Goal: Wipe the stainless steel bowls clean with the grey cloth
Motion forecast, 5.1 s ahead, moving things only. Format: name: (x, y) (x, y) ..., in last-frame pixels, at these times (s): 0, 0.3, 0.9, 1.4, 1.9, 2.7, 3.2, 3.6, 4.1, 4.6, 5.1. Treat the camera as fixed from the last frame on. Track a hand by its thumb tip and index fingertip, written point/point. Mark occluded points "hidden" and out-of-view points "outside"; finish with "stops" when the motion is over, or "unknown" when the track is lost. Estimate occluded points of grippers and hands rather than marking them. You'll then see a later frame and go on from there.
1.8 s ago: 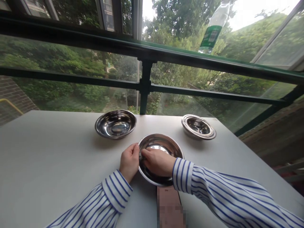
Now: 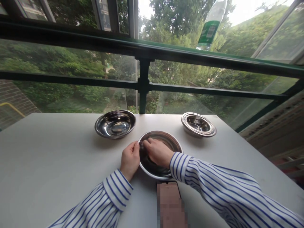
grey cloth: (143, 148) (152, 166) (158, 157) (163, 147) (165, 150) (173, 159) (185, 169) (170, 175) (154, 174) (156, 173) (159, 172)
left hand: (140, 142)/(143, 146) (139, 143)/(143, 149) (139, 142)/(142, 150) (138, 141)/(142, 148) (161, 159)/(153, 137) (171, 157)/(177, 149) (137, 154)/(136, 155) (149, 165)/(147, 167) (150, 164)/(146, 169) (149, 163)/(145, 168) (148, 162)/(143, 167)
right hand: (149, 150)/(145, 148) (154, 170)/(152, 169) (157, 158)/(155, 158) (159, 148)/(154, 141) (167, 134)/(170, 136) (172, 168)/(167, 151) (189, 175)/(181, 163) (179, 183)/(169, 172) (156, 182)/(151, 175) (159, 185)/(152, 176) (159, 187)/(152, 178)

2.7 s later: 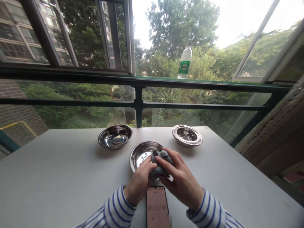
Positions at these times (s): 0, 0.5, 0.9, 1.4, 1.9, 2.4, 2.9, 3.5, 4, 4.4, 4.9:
grey cloth: (161, 165) (173, 176) (160, 182) (146, 182) (147, 180) (150, 179) (155, 180) (162, 177) (166, 171) (166, 172) (169, 166)
left hand: (158, 163)/(164, 157) (132, 163)/(131, 165) (142, 173)/(141, 176) (143, 172)/(140, 177) (142, 171)/(139, 176) (141, 170)/(138, 175) (139, 169)/(137, 174) (138, 168)/(136, 173) (136, 166)/(133, 168) stops
right hand: (160, 174)/(155, 158) (177, 181)/(169, 170) (167, 189)/(159, 179) (147, 188)/(144, 183) (149, 191)/(144, 183) (149, 193)/(144, 185) (156, 190)/(150, 184) (165, 185)/(159, 176) (172, 178)/(164, 171) (172, 178)/(163, 171) (174, 174)/(167, 166)

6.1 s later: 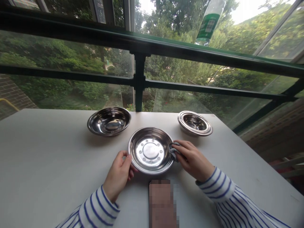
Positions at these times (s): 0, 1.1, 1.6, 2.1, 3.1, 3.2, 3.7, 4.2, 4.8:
grey cloth: (174, 151) (176, 145) (157, 128) (157, 128) (140, 137) (147, 130) (141, 134) (137, 144) (136, 147)
right hand: (176, 153)/(170, 146) (177, 146)/(172, 140) (157, 131)/(153, 129) (157, 131)/(153, 131) (142, 138)/(137, 137) (148, 132)/(144, 132) (142, 137)/(138, 137) (141, 142)/(136, 140) (138, 147)/(132, 145)

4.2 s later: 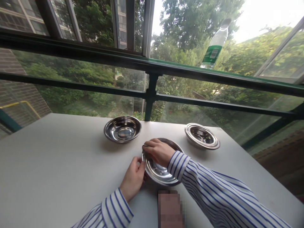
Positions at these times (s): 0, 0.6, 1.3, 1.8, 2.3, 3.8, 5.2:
grey cloth: (145, 151) (145, 155) (146, 156) (143, 161) (146, 171) (178, 165) (176, 131)
left hand: (148, 159)/(145, 163) (147, 159)/(144, 163) (145, 158)/(145, 162) (140, 155)/(145, 163) (142, 156)/(145, 164) (178, 169)/(174, 153) (168, 128)/(167, 124)
right hand: (149, 150)/(144, 148) (147, 155)/(140, 153) (147, 158)/(140, 156) (148, 168)/(143, 166) (150, 178)/(145, 176) (185, 152)/(172, 147) (189, 127)/(182, 125)

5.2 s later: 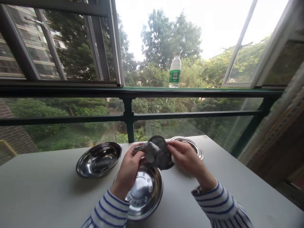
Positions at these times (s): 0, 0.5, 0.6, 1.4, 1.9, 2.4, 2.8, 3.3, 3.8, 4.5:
grey cloth: (155, 153) (179, 158) (181, 160) (167, 176) (166, 170) (171, 164) (182, 161) (182, 170) (169, 166) (185, 170)
left hand: (146, 151)/(146, 146) (172, 164)/(167, 150) (175, 165)/(171, 150) (155, 148)/(158, 147) (150, 143)/(156, 144) (147, 142)/(140, 137) (156, 147)/(155, 152) (174, 164)/(175, 170) (163, 151)/(165, 149) (160, 156)/(161, 154)
right hand: (167, 146)/(160, 145) (185, 137)/(179, 135) (186, 137)/(179, 135) (188, 143)/(187, 137) (177, 170)/(170, 161) (193, 154)/(189, 157) (210, 143)/(208, 146) (195, 145)/(192, 146) (173, 177)/(166, 167) (183, 162)/(174, 149)

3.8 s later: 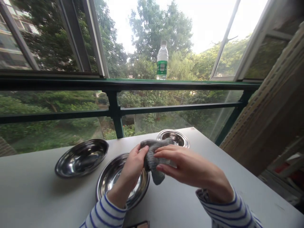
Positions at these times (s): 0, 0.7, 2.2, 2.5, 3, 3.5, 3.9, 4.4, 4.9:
steel bowl with dimpled base: (123, 182) (123, 182) (121, 173) (122, 170) (120, 164) (123, 167) (117, 172) (102, 176) (115, 160)
grey cloth: (156, 158) (171, 161) (164, 177) (164, 177) (164, 177) (165, 170) (139, 158) (129, 162) (136, 164)
left hand: (150, 144)/(152, 142) (146, 150)/(148, 147) (128, 183)/(131, 176) (125, 171)/(126, 165) (122, 157)/(123, 154) (116, 153)/(119, 153) (115, 163)/(120, 159) (105, 169)/(109, 164) (118, 157)/(123, 154)
right hand: (158, 168)/(152, 159) (169, 153)/(161, 141) (163, 167)/(158, 157) (163, 167)/(158, 157) (164, 166)/(159, 155) (166, 162)/(162, 157) (140, 167)/(130, 156) (123, 185)/(114, 169) (130, 180)/(117, 170)

